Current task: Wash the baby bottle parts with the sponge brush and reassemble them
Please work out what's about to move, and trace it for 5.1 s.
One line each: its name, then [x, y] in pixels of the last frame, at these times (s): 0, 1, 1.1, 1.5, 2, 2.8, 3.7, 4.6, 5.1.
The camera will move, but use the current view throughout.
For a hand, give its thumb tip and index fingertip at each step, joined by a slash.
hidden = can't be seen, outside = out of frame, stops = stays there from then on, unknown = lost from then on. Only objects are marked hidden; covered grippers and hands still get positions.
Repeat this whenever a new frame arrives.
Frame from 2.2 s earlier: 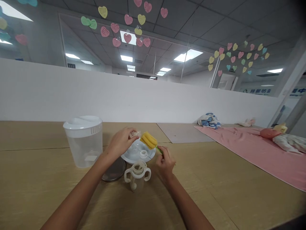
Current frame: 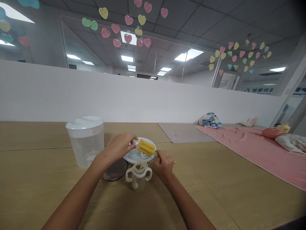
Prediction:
yellow sponge brush: [152, 151] [152, 151] [152, 151] [152, 151] [151, 152] [152, 152] [153, 150] [156, 143] [156, 143]
clear bottle nipple: [136, 143] [137, 145] [136, 145] [134, 141] [136, 141] [137, 144] [129, 160] [127, 154] [128, 155]
left hand: [136, 145]/[137, 142] [136, 149]/[137, 145] [136, 149]/[135, 147] [136, 143]/[133, 144] [140, 138]/[129, 149] [141, 139]/[130, 153] [123, 162]/[130, 158] [129, 158]/[126, 158] [133, 160]/[127, 161]
right hand: [161, 158]/[155, 153] [161, 158]/[154, 153] [161, 158]/[154, 153] [161, 158]/[154, 154] [161, 159]/[154, 154] [161, 158]/[154, 154] [162, 157]/[155, 152] [163, 154]/[159, 146] [162, 154]/[159, 146]

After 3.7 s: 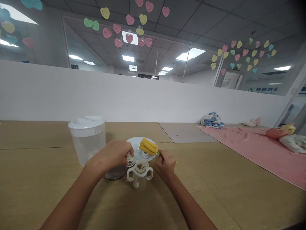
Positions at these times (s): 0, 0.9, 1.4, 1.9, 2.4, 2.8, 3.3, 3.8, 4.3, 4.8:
yellow sponge brush: [154, 150] [157, 143] stops
left hand: [125, 161]/[132, 158] [131, 157]/[128, 158] [134, 160]/[128, 161] stops
right hand: [164, 157]/[157, 152] [164, 154]/[160, 146] stops

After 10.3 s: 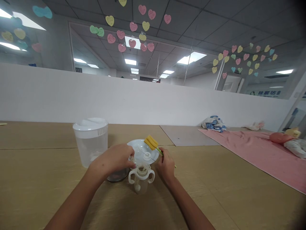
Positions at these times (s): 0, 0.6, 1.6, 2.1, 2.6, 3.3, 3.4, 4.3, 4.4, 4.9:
clear bottle nipple: [132, 159] [132, 159] [132, 159] [132, 159] [132, 159] [135, 154] [134, 154] [151, 167] [151, 167] [142, 148]
straw with white weighted ball: [138, 185] [138, 185] [138, 185] [138, 185] [138, 185] [138, 185] [138, 185] [141, 169] [141, 167] [142, 158]
left hand: [134, 164]/[131, 163] [134, 164]/[131, 164] [134, 164]/[131, 164] [133, 165]/[131, 164] [135, 163]/[130, 164] [139, 159]/[132, 161] [137, 160]/[130, 161] [153, 171]/[149, 169] [153, 173]/[151, 169] [141, 151]/[143, 146]

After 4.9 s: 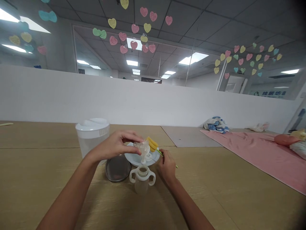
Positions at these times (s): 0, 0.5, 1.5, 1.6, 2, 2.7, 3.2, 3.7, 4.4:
yellow sponge brush: [156, 148] [156, 149] [154, 150] [152, 149] [154, 145] [159, 144] [157, 145] [157, 146] [149, 145]
clear bottle nipple: [143, 148] [122, 152] [133, 144] [138, 142] [120, 157] [123, 167] stops
straw with white weighted ball: [143, 158] [115, 158] [113, 168] [113, 170] [113, 169] hidden hidden hidden [113, 173]
clear bottle cap: [140, 153] [140, 153] [140, 153] [140, 153] [140, 153] [142, 151] [142, 151] [142, 150] [132, 136]
left hand: [142, 151]/[145, 147] [124, 154]/[118, 157] [138, 145]/[133, 148] [142, 141]/[135, 149] [118, 161]/[117, 156] [143, 153]/[142, 148] [141, 153]/[142, 147] [143, 151]/[143, 148] [123, 130]/[135, 136]
right hand: [164, 159]/[159, 151] [165, 160]/[159, 151] [164, 158]/[157, 150] [164, 159]/[155, 150] [165, 157]/[158, 148] [168, 156]/[162, 147] [166, 157]/[161, 148] [167, 156]/[161, 149] [159, 158]/[152, 158]

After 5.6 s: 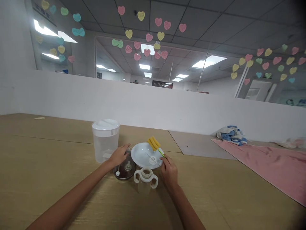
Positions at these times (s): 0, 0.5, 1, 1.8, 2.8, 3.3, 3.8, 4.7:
yellow sponge brush: [158, 148] [159, 148] [160, 148] [154, 157] [156, 153] [156, 152] [157, 149] [150, 159]
baby bottle with handles: [146, 181] [146, 181] [146, 181] [146, 181] [146, 181] [146, 181] [148, 183] [140, 154]
white screw ring: [153, 160] [153, 160] [152, 161] [144, 150] [127, 166] stops
left hand: [127, 154]/[131, 145] [131, 150]/[135, 142] [158, 155]/[157, 153] [144, 144]/[146, 146] [129, 168]/[130, 156] [135, 173]/[137, 160] [151, 194]/[148, 174] [143, 155]/[149, 153]
right hand: [166, 163]/[160, 159] [166, 162]/[160, 158] [167, 161]/[161, 157] [164, 166]/[159, 159] [164, 164]/[160, 157] [165, 163]/[161, 156] [164, 162]/[160, 155] [160, 168]/[153, 160]

